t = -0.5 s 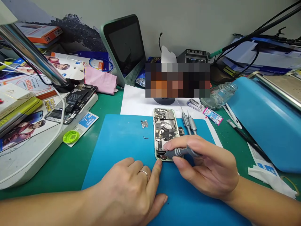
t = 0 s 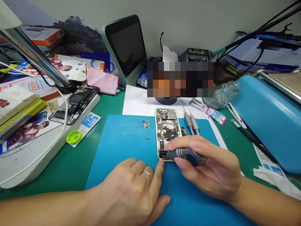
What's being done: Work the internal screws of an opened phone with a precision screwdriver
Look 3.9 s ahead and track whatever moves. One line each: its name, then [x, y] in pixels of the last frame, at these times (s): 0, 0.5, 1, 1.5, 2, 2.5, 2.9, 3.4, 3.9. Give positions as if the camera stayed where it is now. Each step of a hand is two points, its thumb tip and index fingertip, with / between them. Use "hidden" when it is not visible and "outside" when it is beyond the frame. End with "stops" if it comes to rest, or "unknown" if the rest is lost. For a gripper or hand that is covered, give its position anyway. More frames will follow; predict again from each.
right hand: [177, 157]/[187, 141] [178, 159]/[190, 141] [178, 162]/[188, 149] [180, 158]/[181, 153] [179, 159]/[179, 151] [180, 155]/[182, 138] [180, 157]/[188, 139] [178, 157]/[182, 144] [179, 157]/[183, 138]

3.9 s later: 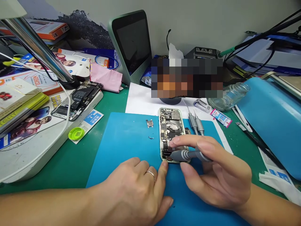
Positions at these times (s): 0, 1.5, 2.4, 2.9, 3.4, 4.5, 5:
left hand: [170, 194]/[168, 164] [171, 195]/[168, 165] [170, 195]/[169, 165] [174, 190]/[176, 156] [174, 193]/[176, 155] [174, 195]/[175, 157] [175, 193]/[177, 167]
right hand: [184, 159]/[196, 140] [184, 158]/[200, 136] [185, 152]/[205, 127] [184, 153]/[205, 130] [188, 152]/[211, 128] [189, 148]/[215, 123] [190, 145]/[222, 125]

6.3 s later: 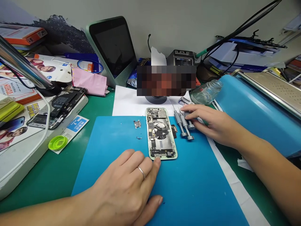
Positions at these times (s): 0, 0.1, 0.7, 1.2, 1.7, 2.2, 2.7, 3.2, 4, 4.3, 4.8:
dark gray precision screwdriver: [185, 124] [185, 124] [185, 124] [185, 124] [185, 124] [185, 124] [185, 124] [185, 124] [185, 124] [183, 124] [187, 114]
right hand: [194, 121]/[186, 121] [193, 121]/[185, 120] [188, 138]/[176, 116] [185, 137]/[174, 117] [183, 133]/[172, 117] [190, 130]/[172, 116] [200, 134]/[172, 116] [181, 137]/[171, 116] [180, 135]/[171, 116] [179, 130]/[171, 121] [196, 114]/[187, 116]

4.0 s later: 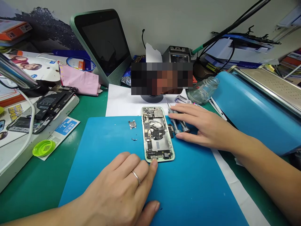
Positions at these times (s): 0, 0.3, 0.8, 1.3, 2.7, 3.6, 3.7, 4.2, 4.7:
dark gray precision screwdriver: [179, 125] [180, 123] [183, 113] [185, 113] [193, 110] [169, 179] [170, 182] [178, 203] [188, 162]
left hand: [158, 193]/[160, 161] [158, 193]/[160, 162] [157, 193]/[159, 164] [158, 193]/[159, 164] [159, 193]/[160, 163] [163, 195]/[153, 178] [163, 195]/[153, 182] [167, 203]/[151, 200] [160, 193]/[159, 183]
right hand: [177, 134]/[168, 115] [176, 130]/[167, 120] [193, 113]/[184, 115] [200, 114]/[183, 106] [199, 115]/[202, 101] unknown

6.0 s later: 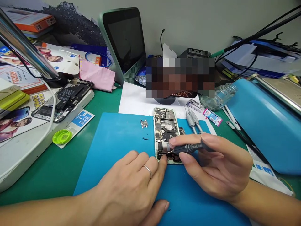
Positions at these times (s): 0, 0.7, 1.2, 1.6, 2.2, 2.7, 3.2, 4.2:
right hand: [183, 153]/[205, 136] [184, 156]/[207, 140] [183, 156]/[201, 143] [183, 157]/[205, 144] [188, 152]/[201, 134] [187, 153]/[204, 136] [187, 150]/[210, 131] [186, 154]/[204, 142]

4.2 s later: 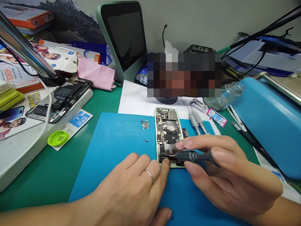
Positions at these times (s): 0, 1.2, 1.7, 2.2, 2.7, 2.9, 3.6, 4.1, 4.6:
dark gray precision screwdriver: [195, 156] [199, 153] [199, 156] [199, 155] [210, 164] [210, 163] [209, 159] [207, 159] [194, 146]
right hand: [190, 159]/[218, 150] [188, 158]/[209, 138] [186, 157]/[175, 147] [189, 161]/[212, 141] [198, 165]/[182, 152] [196, 165]/[179, 151] [195, 163]/[180, 148] [192, 161]/[178, 148] unknown

